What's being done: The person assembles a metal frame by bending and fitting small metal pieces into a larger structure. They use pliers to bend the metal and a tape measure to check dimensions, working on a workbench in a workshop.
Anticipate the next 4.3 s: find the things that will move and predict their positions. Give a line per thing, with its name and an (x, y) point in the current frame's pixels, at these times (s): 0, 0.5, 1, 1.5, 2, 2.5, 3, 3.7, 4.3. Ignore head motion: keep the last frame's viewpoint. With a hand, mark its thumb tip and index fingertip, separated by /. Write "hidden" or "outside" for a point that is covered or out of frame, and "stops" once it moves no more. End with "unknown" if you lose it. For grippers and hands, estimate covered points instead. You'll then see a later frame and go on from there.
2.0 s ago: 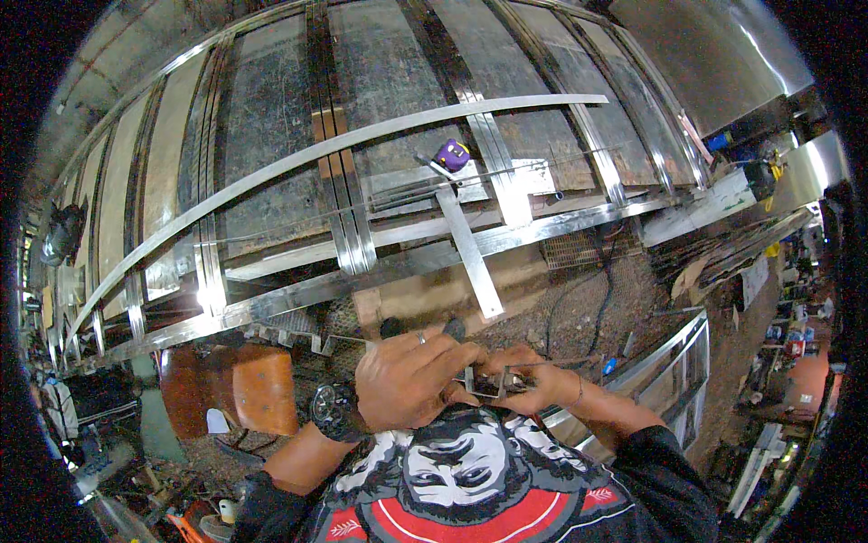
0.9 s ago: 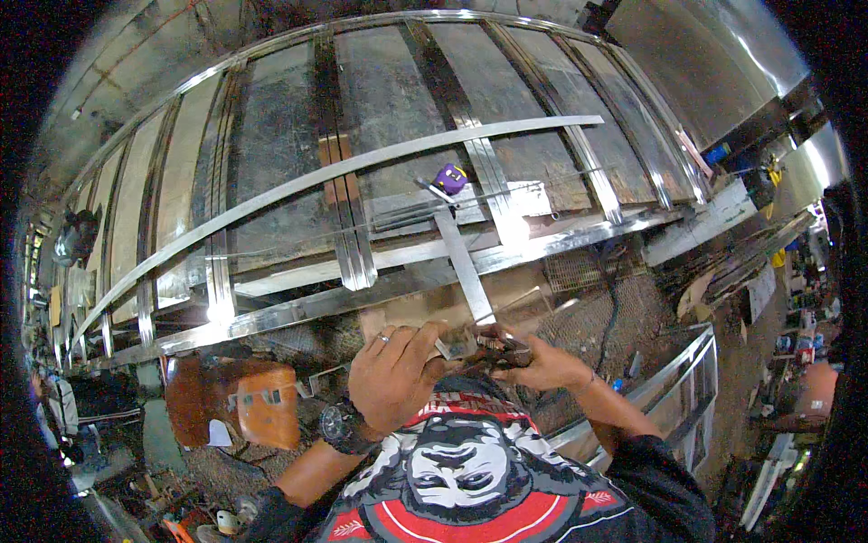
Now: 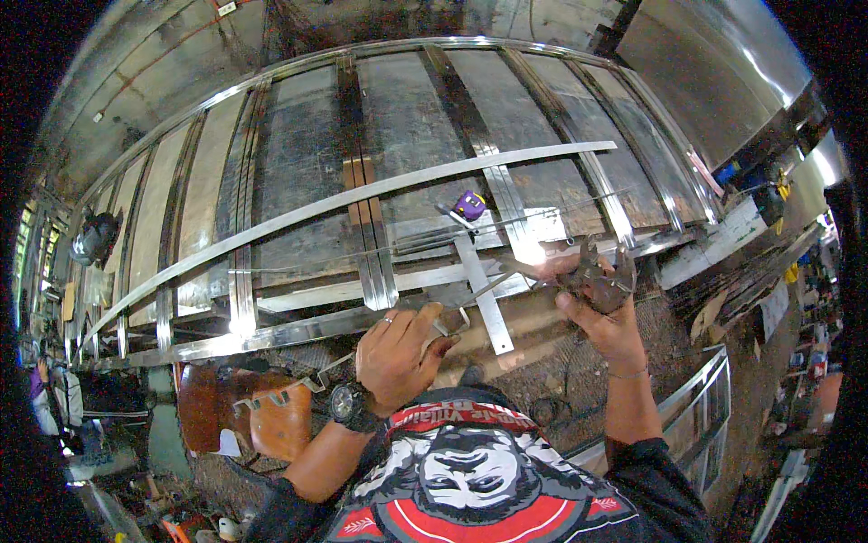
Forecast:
zigzag bent metal strip: (441, 329) (433, 317) (435, 319) (424, 325) (431, 302) (450, 316) stops
locking pliers: (597, 281) (583, 288) (578, 302) (609, 279) (556, 327) (524, 327) (521, 316) (521, 315) (515, 310)
right hand: (557, 304)/(560, 267) (551, 300)/(549, 273) (545, 310)/(545, 285) (575, 306)/(575, 289) (536, 351)/(538, 335) (517, 343)/(526, 315) (515, 338)/(524, 293) (511, 343)/(510, 300) (519, 336)/(526, 282)

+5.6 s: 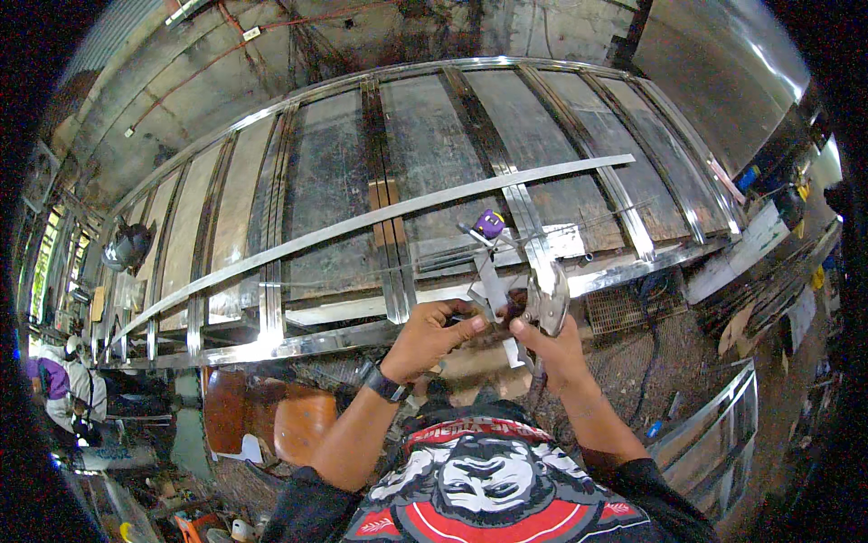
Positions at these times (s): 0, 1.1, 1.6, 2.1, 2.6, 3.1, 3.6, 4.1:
zigzag bent metal strip: (481, 310) (501, 326) (492, 349) (472, 361) (467, 363) (462, 376) (461, 386) (470, 383)
locking pliers: (545, 307) (563, 346) (551, 360) (518, 372) (508, 381) (500, 391) (503, 404) (510, 397)
left hand: (486, 322)/(481, 321) (492, 343)/(489, 325) (464, 361)/(480, 345) (449, 368)/(459, 353) (442, 368)/(451, 356) (437, 385)/(447, 367) (426, 396)/(448, 375) (441, 394)/(455, 375)
right hand: (514, 323)/(515, 305) (547, 360)/(548, 324) (519, 377)/(532, 315) (505, 370)/(500, 341) (488, 384)/(492, 341) (487, 402)/(481, 363) (487, 409)/(476, 378) (492, 394)/(492, 357)

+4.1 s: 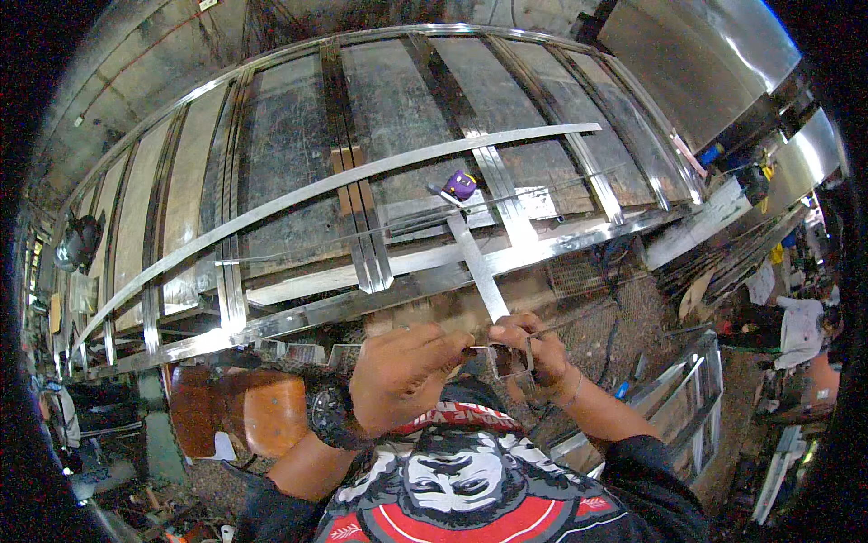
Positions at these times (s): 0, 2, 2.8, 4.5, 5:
zigzag bent metal strip: (475, 349) (345, 230) (353, 234) (407, 290) (476, 313)
locking pliers: (513, 360) (542, 311) (453, 244) (563, 343) (567, 411)
left hand: (448, 364)/(467, 339) (342, 199)/(356, 236) (343, 212)/(372, 224) (426, 302)/(420, 288) (453, 329)/(480, 293)
right hand: (494, 359)/(488, 319) (522, 315)/(510, 293) (448, 254)/(454, 238) (560, 381)/(512, 367) (586, 459)/(528, 464)

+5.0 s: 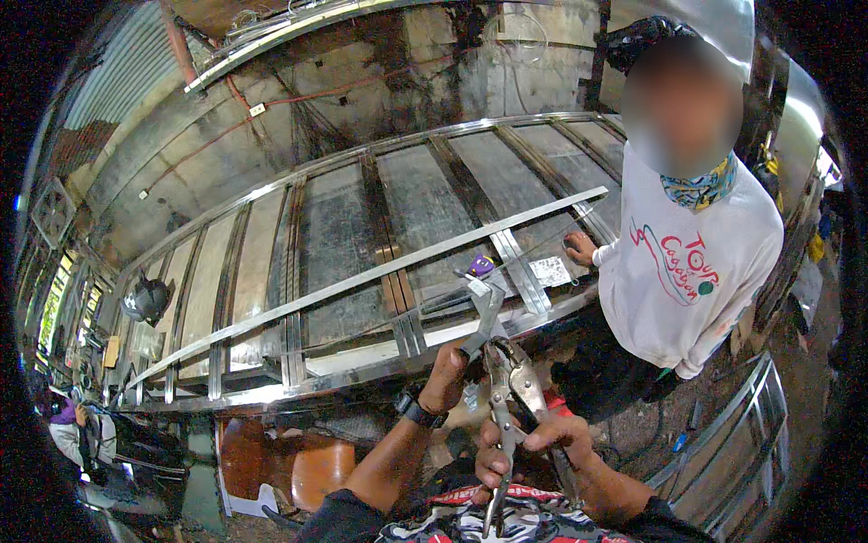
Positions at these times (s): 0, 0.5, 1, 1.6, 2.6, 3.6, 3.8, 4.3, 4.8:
zigzag bent metal strip: (471, 348) (483, 362) (488, 377) (475, 362) (453, 358) (467, 289) (469, 290) (463, 268) (479, 298)
locking pliers: (515, 394) (526, 403) (527, 420) (507, 398) (481, 416) (547, 298) (558, 275) (549, 231) (595, 163)
left hand: (448, 355)/(478, 336) (464, 371)/(485, 352) (472, 378)/(491, 378) (463, 352)/(490, 358) (443, 352)/(465, 349) (469, 293)/(480, 281) (472, 299)/(482, 285) (467, 278)/(472, 251) (481, 308)/(482, 287)
right hand: (541, 440)/(488, 440) (542, 447)/(503, 449) (531, 469)/(499, 464) (517, 444)/(482, 444) (480, 437)/(450, 448) (520, 318)/(516, 298) (518, 283)/(531, 273) (501, 239)/(529, 235) (560, 177)/(589, 165)

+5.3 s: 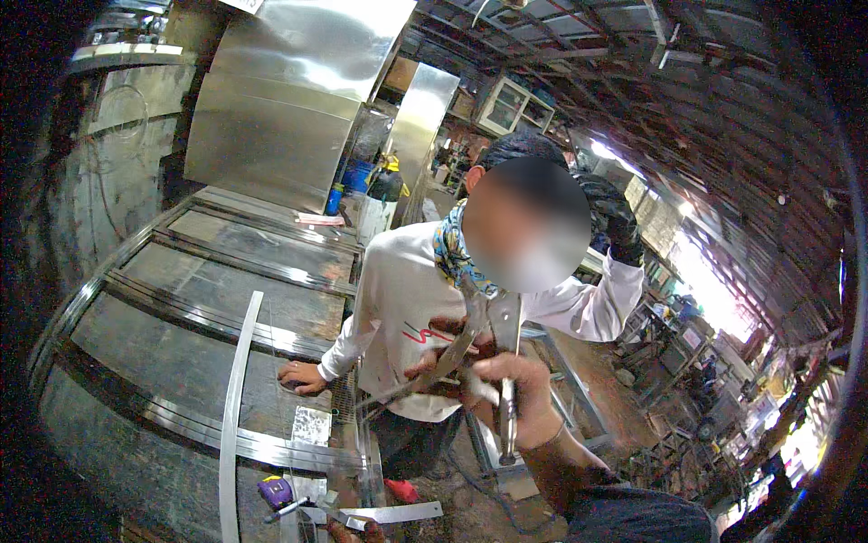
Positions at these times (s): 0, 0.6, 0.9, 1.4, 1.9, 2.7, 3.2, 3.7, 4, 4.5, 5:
zigzag bent metal strip: (353, 523) (367, 528) (368, 530) outside outside (513, 507) (552, 492) (572, 466) (582, 492) (613, 528) outside
locking pliers: (491, 339) (479, 406) (460, 410) (489, 379) (473, 405) (569, 320) (561, 329) (529, 371) (499, 414) (479, 469) (375, 470)
left hand: (375, 525)/(346, 512) (388, 528)/(383, 520) (348, 529)/(368, 514) (445, 533)/(421, 529) outside (526, 494)/(490, 517) (557, 479)/(539, 499) (602, 464)/(544, 465) (605, 515)/(569, 472) (637, 538)/(598, 521) outside
right hand: (477, 371)/(468, 355) (486, 438)/(456, 416) (488, 445)/(445, 428) (527, 407)/(513, 394) (512, 435)/(488, 423) (601, 343)/(582, 320) (593, 341)/(566, 334) (568, 387)/(541, 388) (546, 427)/(518, 429) (532, 484)/(503, 497) (392, 488)/(395, 495)

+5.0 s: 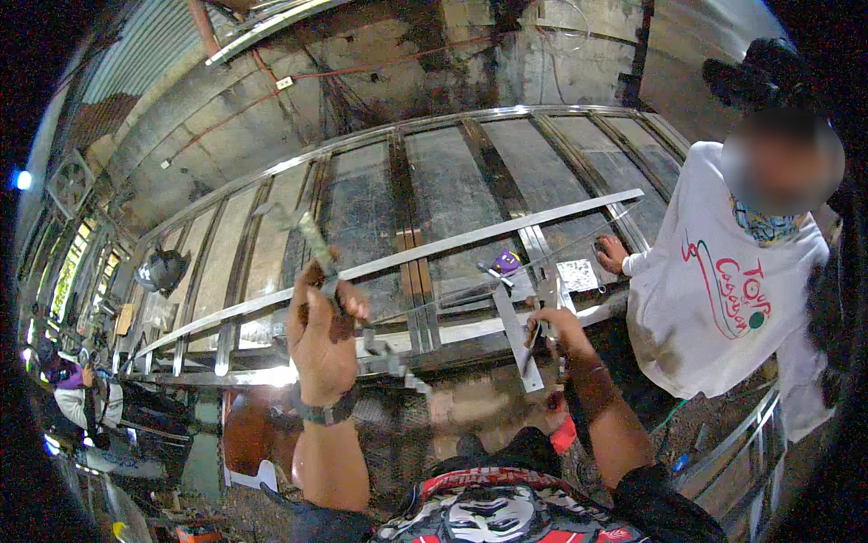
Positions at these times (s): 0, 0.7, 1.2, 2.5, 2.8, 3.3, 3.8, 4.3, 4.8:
zigzag bent metal strip: (334, 282) (310, 292) (337, 248) (554, 298) (588, 305) (568, 316) (509, 313) (489, 315) (472, 304)
locking pliers: (551, 305) (450, 294) (452, 285) (452, 285) (452, 285) (452, 285) (452, 285) hidden hidden
left hand: (309, 289)/(332, 254) (281, 271)/(302, 254) (310, 236)/(330, 220) (544, 324)/(545, 311) (575, 320)/(569, 309) (545, 305)/(557, 330) (484, 306)/(508, 307) (466, 302)/(492, 313) (448, 271)/(466, 288)
right hand: (536, 313)/(531, 322) (461, 290)/(465, 282) (426, 235)/(427, 222) (605, 280)/(587, 274) (657, 258)/(629, 268) (604, 258)/(586, 259) (541, 263)/(519, 275) (526, 266)/(504, 296) (491, 325)/(524, 238)

